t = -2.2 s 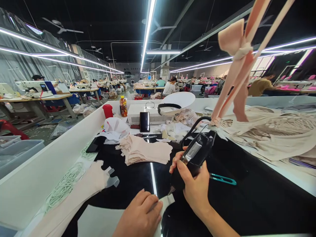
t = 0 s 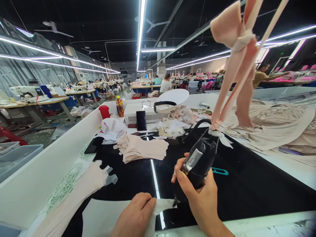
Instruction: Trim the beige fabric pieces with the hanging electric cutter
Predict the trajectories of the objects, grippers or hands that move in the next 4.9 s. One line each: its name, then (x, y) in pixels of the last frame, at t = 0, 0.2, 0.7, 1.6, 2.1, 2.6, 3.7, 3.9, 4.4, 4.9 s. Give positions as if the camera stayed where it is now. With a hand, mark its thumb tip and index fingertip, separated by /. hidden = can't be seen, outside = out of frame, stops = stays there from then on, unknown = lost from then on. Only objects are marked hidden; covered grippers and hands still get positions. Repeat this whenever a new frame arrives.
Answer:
black electric cutter: (197, 165) (199, 168) (203, 171) (188, 162) (183, 158) (183, 160) (188, 166) (188, 167) (190, 169) (190, 169)
left hand: (142, 210)/(156, 202) (139, 213)/(155, 204) (162, 222)/(160, 205) unknown
right hand: (174, 167)/(185, 158) (176, 170)/(186, 163) (177, 173)/(188, 164) (167, 167)/(176, 156) (164, 163)/(171, 155) (163, 165)/(170, 156) (165, 171)/(176, 161) (165, 172)/(176, 161) stops

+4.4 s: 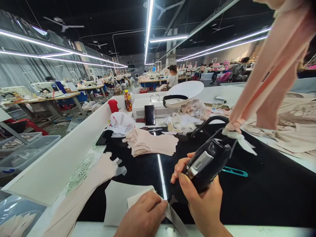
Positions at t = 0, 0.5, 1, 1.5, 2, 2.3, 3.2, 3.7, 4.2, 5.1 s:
black electric cutter: (205, 167) (205, 167) (190, 159) (186, 158) (183, 156) (180, 156) (180, 156) (186, 143) (209, 162) (209, 166)
beige fabric piece: (129, 201) (130, 202) (128, 200) (127, 199) (127, 200) (127, 199) (128, 200) (131, 193) (126, 200) (138, 198)
left hand: (163, 211)/(169, 205) (168, 219)/(167, 207) (157, 219)/(163, 205) (155, 215)/(162, 205) (159, 217)/(162, 206) (159, 217)/(163, 206) (161, 221)/(163, 206) (144, 213)/(154, 205) (153, 187)/(157, 178) (172, 208)/(176, 211)
right hand: (176, 168)/(188, 160) (176, 169)/(188, 160) (168, 165)/(178, 157) (165, 162)/(172, 157) (163, 160)/(170, 154) (159, 159)/(167, 154) (161, 160)/(168, 154) (164, 154)/(175, 146) (184, 165)/(192, 152) (184, 167)/(191, 157)

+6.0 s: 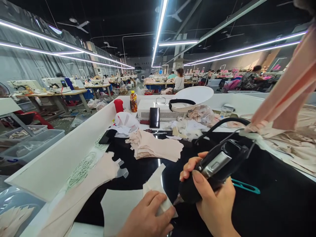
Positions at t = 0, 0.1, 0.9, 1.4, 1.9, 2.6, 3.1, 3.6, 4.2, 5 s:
black electric cutter: (215, 168) (212, 165) (200, 159) (226, 180) (224, 181) (213, 172) (207, 167) (219, 177) (217, 178) (215, 177)
beige fabric piece: (136, 201) (136, 201) (136, 200) (149, 216) (148, 216) (148, 216) (147, 216) (180, 230) (175, 228) (175, 228)
left hand: (172, 219)/(174, 208) (172, 219)/(174, 208) (175, 223)/(173, 208) (174, 236)/(173, 220) (175, 227)/(172, 215) (176, 230)/(172, 214) (173, 227)/(170, 214) (171, 226)/(175, 222) (164, 214)/(170, 211) (165, 223)/(170, 215)
right hand: (191, 168)/(200, 159) (189, 166)/(198, 158) (180, 159)/(187, 153) (195, 181)/(202, 169) (194, 180)/(202, 168) (188, 169)/(196, 162) (182, 166)/(192, 159) (193, 176)/(199, 165) (188, 175)/(199, 167) (188, 175)/(197, 164)

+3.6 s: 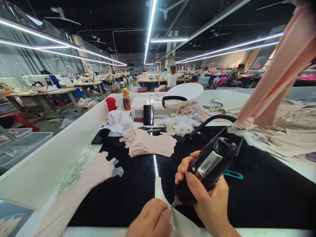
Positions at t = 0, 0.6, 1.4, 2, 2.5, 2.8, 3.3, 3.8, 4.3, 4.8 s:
black electric cutter: (208, 167) (201, 170) (203, 169) (198, 164) (193, 159) (188, 158) (189, 157) (189, 152) (193, 146) (194, 137)
beige fabric piece: (175, 221) (170, 219) (171, 219) (171, 218) (170, 216) (170, 216) (165, 214) (163, 212) (163, 211) (159, 207)
left hand: (167, 218)/(170, 214) (160, 207)/(166, 204) (161, 216)/(165, 207) (161, 215)/(166, 207) (160, 214)/(166, 207) (161, 213)/(166, 207) (154, 201)/(161, 197) (154, 201)/(162, 196) (152, 200)/(160, 196) (146, 184)/(155, 181)
right hand: (185, 169)/(191, 158) (180, 168)/(190, 160) (180, 168)/(189, 157) (175, 163)/(185, 156) (171, 158)/(180, 151) (167, 157)/(176, 151) (166, 157)/(177, 151) (166, 153)/(175, 147) (169, 150)/(179, 145) (204, 152)/(221, 138)

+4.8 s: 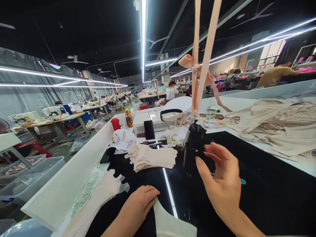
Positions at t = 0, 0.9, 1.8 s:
black electric cutter: (194, 146) (222, 136) (222, 136)
beige fabric piece: (168, 224) (152, 191) (154, 155)
left hand: (153, 200)/(161, 196) (131, 179)/(132, 181) (137, 141)/(138, 142)

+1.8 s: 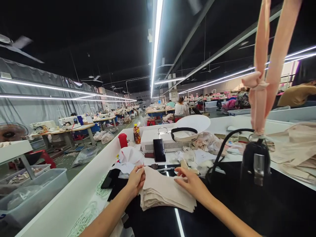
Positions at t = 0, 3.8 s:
left hand: (145, 163)/(145, 164) outside
right hand: (177, 178)/(175, 173) outside

